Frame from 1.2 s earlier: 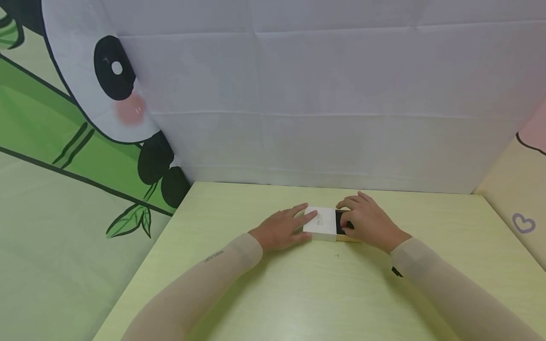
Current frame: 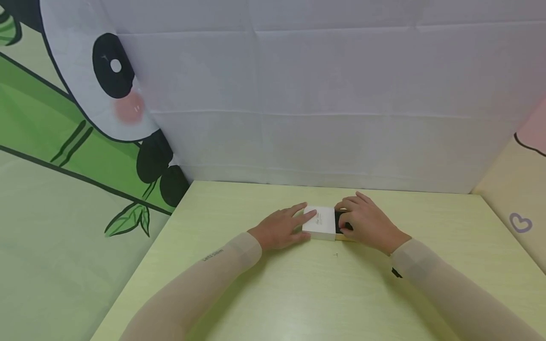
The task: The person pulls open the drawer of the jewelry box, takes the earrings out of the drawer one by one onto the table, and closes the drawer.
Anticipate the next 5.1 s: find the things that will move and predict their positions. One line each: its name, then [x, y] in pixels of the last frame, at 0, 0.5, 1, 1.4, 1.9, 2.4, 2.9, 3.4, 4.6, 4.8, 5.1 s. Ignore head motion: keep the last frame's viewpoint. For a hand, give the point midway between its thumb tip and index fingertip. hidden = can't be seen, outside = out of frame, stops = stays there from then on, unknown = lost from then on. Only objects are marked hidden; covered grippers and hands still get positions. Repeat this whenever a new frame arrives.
right hand: [335, 229] [337, 230] [337, 231] [337, 231] [337, 232] [335, 237] [334, 241] [334, 242] [337, 241] stops

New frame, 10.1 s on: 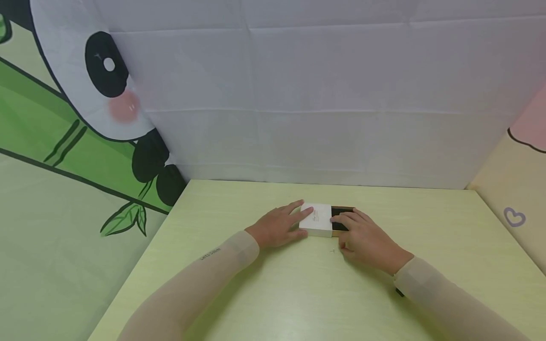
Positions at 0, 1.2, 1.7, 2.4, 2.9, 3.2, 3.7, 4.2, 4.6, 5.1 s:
right hand: [337, 248] [342, 238] [350, 229] stops

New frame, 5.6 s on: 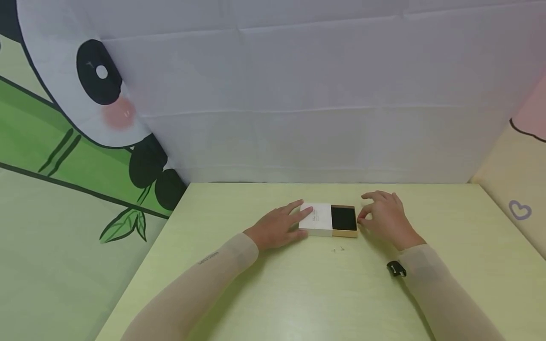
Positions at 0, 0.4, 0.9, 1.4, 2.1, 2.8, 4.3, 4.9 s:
right hand: [351, 223] [350, 223] [350, 222] [348, 223] [348, 225] [346, 225] [340, 228] [339, 227]

